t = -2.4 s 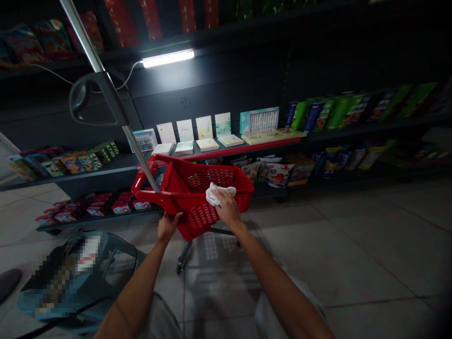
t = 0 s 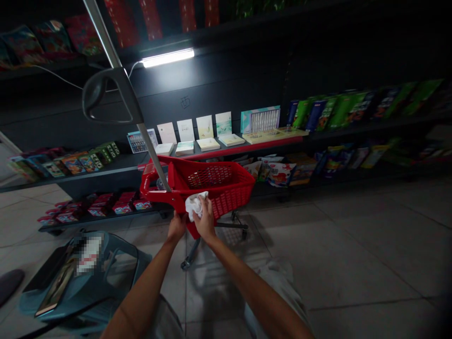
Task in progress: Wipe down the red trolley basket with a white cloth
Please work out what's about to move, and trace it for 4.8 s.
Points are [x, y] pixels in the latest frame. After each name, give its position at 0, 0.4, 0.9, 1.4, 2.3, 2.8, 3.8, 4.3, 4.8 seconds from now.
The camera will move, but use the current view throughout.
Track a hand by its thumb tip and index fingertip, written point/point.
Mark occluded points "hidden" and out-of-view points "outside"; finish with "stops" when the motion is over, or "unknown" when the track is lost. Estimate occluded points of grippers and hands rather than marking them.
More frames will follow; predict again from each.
white cloth: [195, 204] [192, 207] [191, 209] [187, 211] [220, 202] [217, 207] [189, 236] [230, 210] [238, 204]
right hand: [196, 211]/[199, 196] [196, 216]/[190, 202] [198, 215]/[188, 202] [193, 214]/[186, 203] [227, 196]/[226, 191] [222, 204]/[224, 200] [195, 241]/[189, 233] [231, 207]/[231, 203] [237, 198]/[241, 197]

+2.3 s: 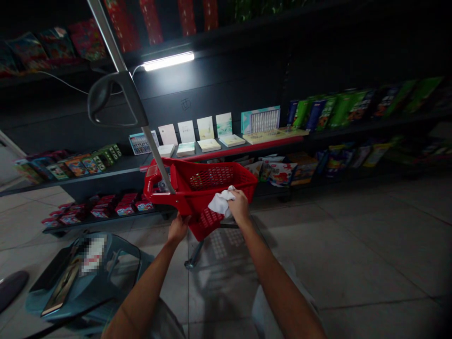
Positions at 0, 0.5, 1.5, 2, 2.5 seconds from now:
white cloth: [222, 202] [219, 207] [191, 236] [231, 210] [239, 203]
right hand: [229, 196]/[227, 191] [224, 203]/[226, 200] [198, 240]/[191, 232] [233, 207]/[233, 203] [239, 198]/[243, 196]

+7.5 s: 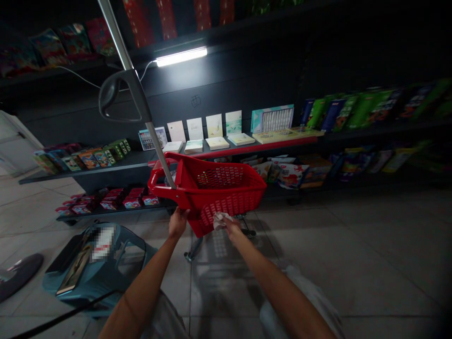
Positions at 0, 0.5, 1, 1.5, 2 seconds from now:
white cloth: [220, 220] [226, 212] [232, 203] [238, 192] [246, 190]

